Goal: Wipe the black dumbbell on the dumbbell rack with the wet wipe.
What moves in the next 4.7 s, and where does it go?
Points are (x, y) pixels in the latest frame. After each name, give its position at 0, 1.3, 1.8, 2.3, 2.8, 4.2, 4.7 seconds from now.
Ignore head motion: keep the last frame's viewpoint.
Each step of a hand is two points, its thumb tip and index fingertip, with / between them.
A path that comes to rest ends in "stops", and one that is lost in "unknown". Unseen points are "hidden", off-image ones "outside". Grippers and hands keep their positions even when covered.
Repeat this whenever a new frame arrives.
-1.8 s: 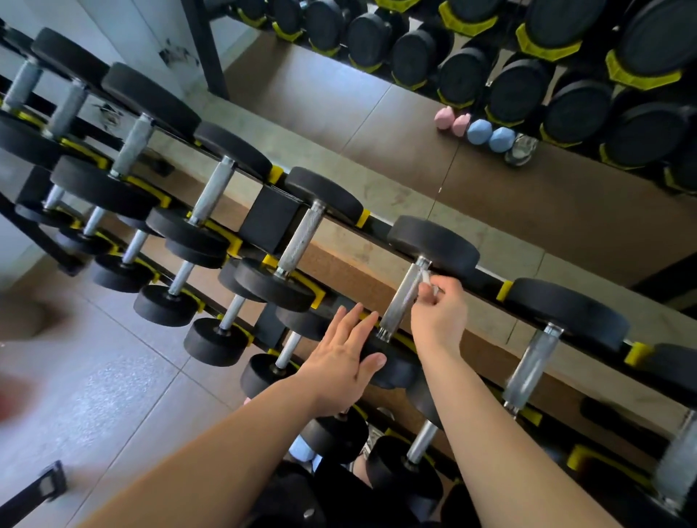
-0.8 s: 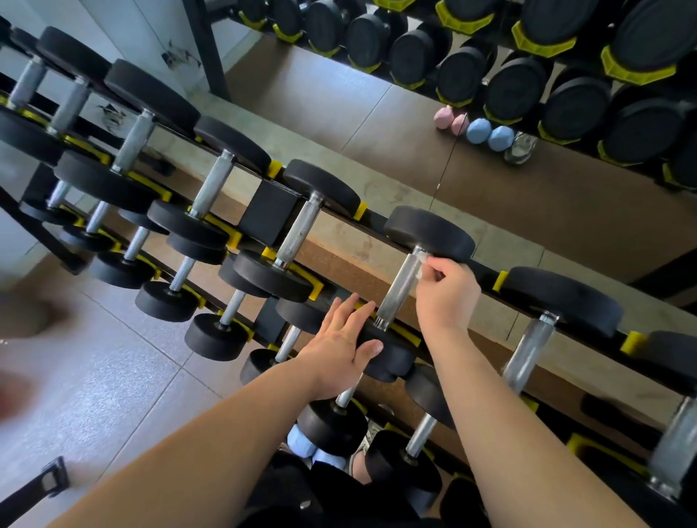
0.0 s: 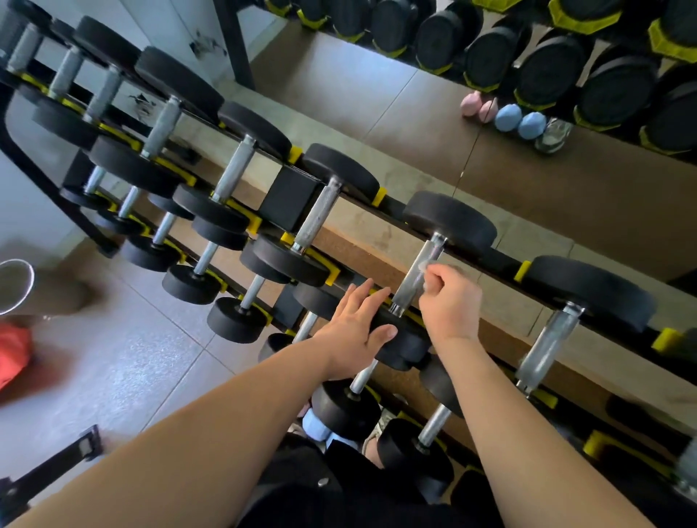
small white wet wipe: (425, 268) (420, 256) (450, 263) (432, 265) (438, 253) (431, 264) (442, 265)
left hand: (393, 325)/(389, 287) (412, 330)/(378, 278) (412, 330)/(381, 278) (412, 331)/(382, 280) (412, 332)/(384, 281) (409, 331)/(386, 281) (411, 331)/(389, 285)
right hand: (432, 276)/(429, 266) (425, 267)/(423, 255) (459, 267)/(457, 258) (437, 275)/(430, 270) (443, 260)/(439, 250) (434, 273)/(432, 261) (453, 264)/(450, 260)

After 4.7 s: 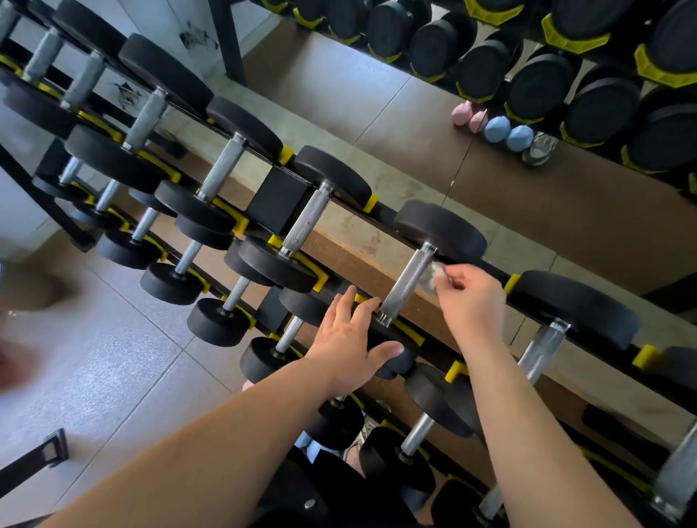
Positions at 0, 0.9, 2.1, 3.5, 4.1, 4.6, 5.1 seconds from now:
small white wet wipe: (432, 277) (415, 267) (255, 224) (315, 197) (315, 198) (284, 202) (285, 228)
left hand: (400, 343)/(379, 295) (399, 343)/(379, 296) (257, 229)/(260, 204) (311, 190)/(321, 187) (305, 198)/(316, 199) (272, 198)/(283, 200) (284, 222)/(284, 223)
right hand: (444, 276)/(441, 271) (415, 279)/(412, 268) (267, 217)/(263, 206) (326, 136)/(330, 158) stops

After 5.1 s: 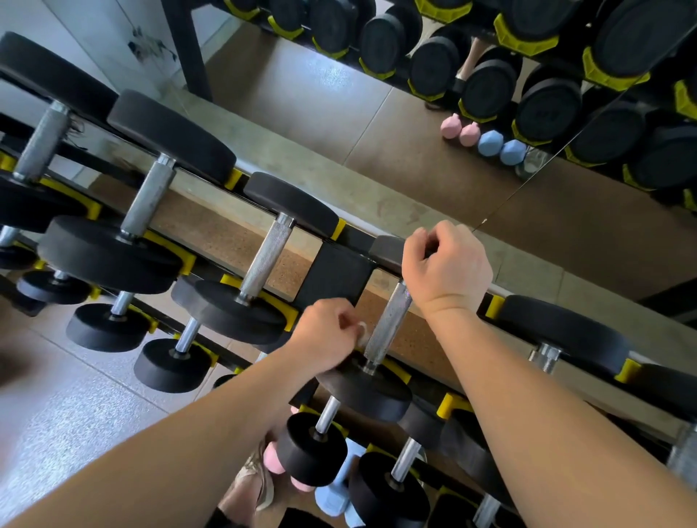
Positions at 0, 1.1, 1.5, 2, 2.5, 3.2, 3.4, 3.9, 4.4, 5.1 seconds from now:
small white wet wipe: (360, 332) (391, 309) (363, 354) (374, 324) (412, 311) (406, 311) (405, 318) (397, 317) (364, 343) (417, 355)
left hand: (357, 324)/(359, 327) (385, 299)/(398, 299) (344, 345)/(353, 349) (356, 330)/(369, 331) (403, 302)/(409, 301) (390, 299)/(409, 300) (391, 323)/(399, 330) (394, 318)/(391, 324) (362, 334)/(364, 332) (374, 391)/(369, 349)
right hand: (423, 229)/(427, 255) (425, 229)/(429, 255) (424, 230)/(428, 254) (424, 229)/(429, 254) (423, 231)/(428, 255) (424, 231)/(430, 255) (424, 230)/(427, 254) (424, 231)/(427, 255) (418, 246)/(428, 242) (416, 343)/(420, 334)

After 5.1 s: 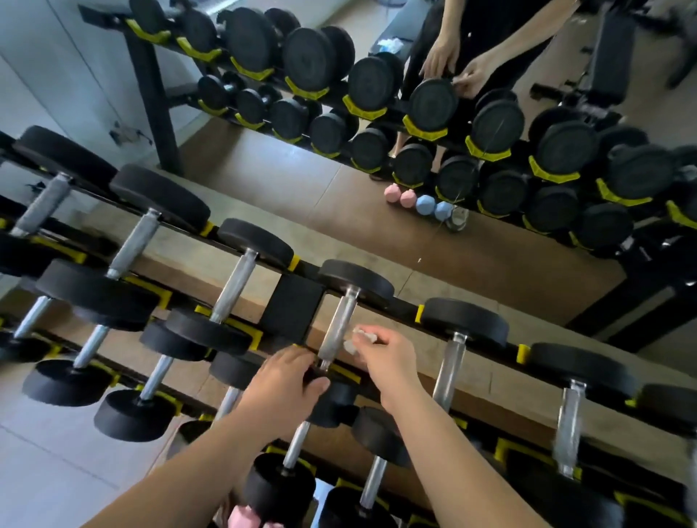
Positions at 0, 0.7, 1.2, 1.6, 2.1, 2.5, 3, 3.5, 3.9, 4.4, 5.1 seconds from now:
small white wet wipe: (358, 341) (357, 304) (339, 360) (337, 343) (358, 311) (345, 333) (339, 316) (335, 337) (328, 323) (332, 355) (312, 321)
left hand: (327, 373)/(323, 344) (324, 381)/(319, 340) (324, 381)/(320, 341) (325, 381)/(320, 341) (323, 381)/(320, 341) (323, 381)/(323, 342) (324, 380)/(324, 342) (324, 381)/(324, 343) (324, 380)/(323, 343) (309, 370)/(312, 342) (298, 316)/(305, 310)
right hand: (357, 332)/(359, 324) (354, 307)/(356, 305) (342, 358)/(339, 357) (343, 343)/(339, 335) (359, 315)/(358, 309) (353, 322)/(350, 318) (342, 313)/(337, 305) (338, 332)/(344, 323) (331, 314)/(332, 306) (329, 343)/(332, 338) (353, 248)/(354, 272)

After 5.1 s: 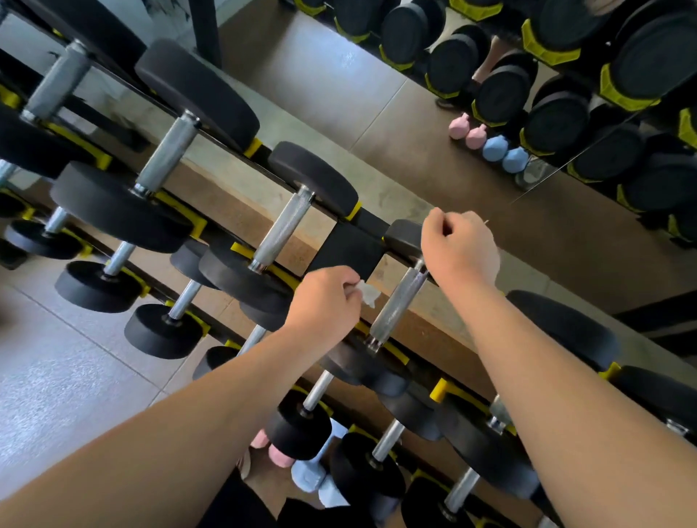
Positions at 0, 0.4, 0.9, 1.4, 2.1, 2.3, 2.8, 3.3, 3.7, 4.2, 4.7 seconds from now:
small white wet wipe: (367, 293) (387, 293) (391, 294) (368, 279) (382, 305) (356, 300) (376, 309) (391, 293) (379, 280) (389, 301) (390, 291)
left hand: (352, 284)/(360, 277) (390, 284)/(397, 292) (395, 288)/(400, 287) (363, 269)/(367, 263) (371, 305)/(385, 298) (352, 294)/(361, 286) (379, 300)/(381, 297) (387, 288)/(397, 287) (373, 276)/(382, 268) (385, 292)/(400, 289) (390, 286)/(399, 284)
right hand: (439, 213)/(433, 244) (447, 218)/(445, 243) stops

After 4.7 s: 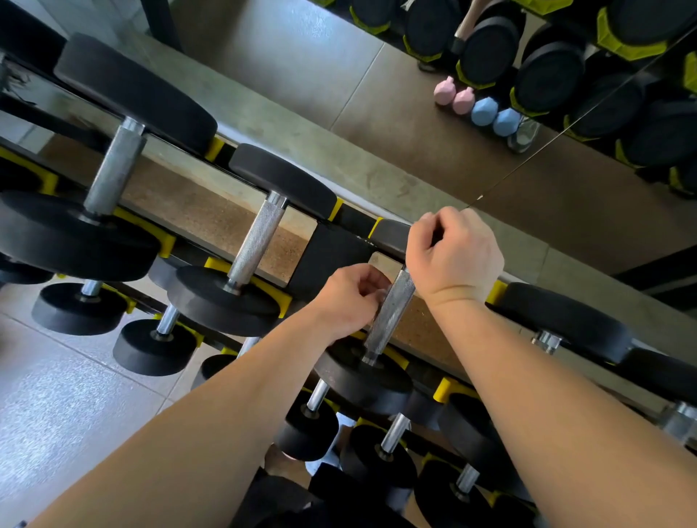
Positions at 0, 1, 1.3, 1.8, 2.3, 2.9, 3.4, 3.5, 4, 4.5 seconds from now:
small white wet wipe: (380, 296) (377, 308) (371, 291) (359, 304) (381, 299) (341, 288) (374, 305) (368, 301) (367, 275) (323, 296)
left hand: (380, 291)/(390, 288) (364, 310)/(370, 306) (367, 284)/(379, 283) (353, 300)/(345, 310) (375, 297)/(379, 307) (334, 286)/(334, 292) (373, 299)/(377, 312) (366, 295)/(376, 307) (357, 281)/(367, 268) (307, 301)/(320, 294)
right hand: (435, 218)/(437, 241) (433, 215)/(435, 240) (434, 216)/(434, 240) (432, 215)/(434, 241) (431, 215)/(432, 240) (433, 217)/(433, 241) (422, 209)/(420, 240) (413, 202)/(410, 236) (413, 195)/(408, 226) (417, 195)/(409, 224)

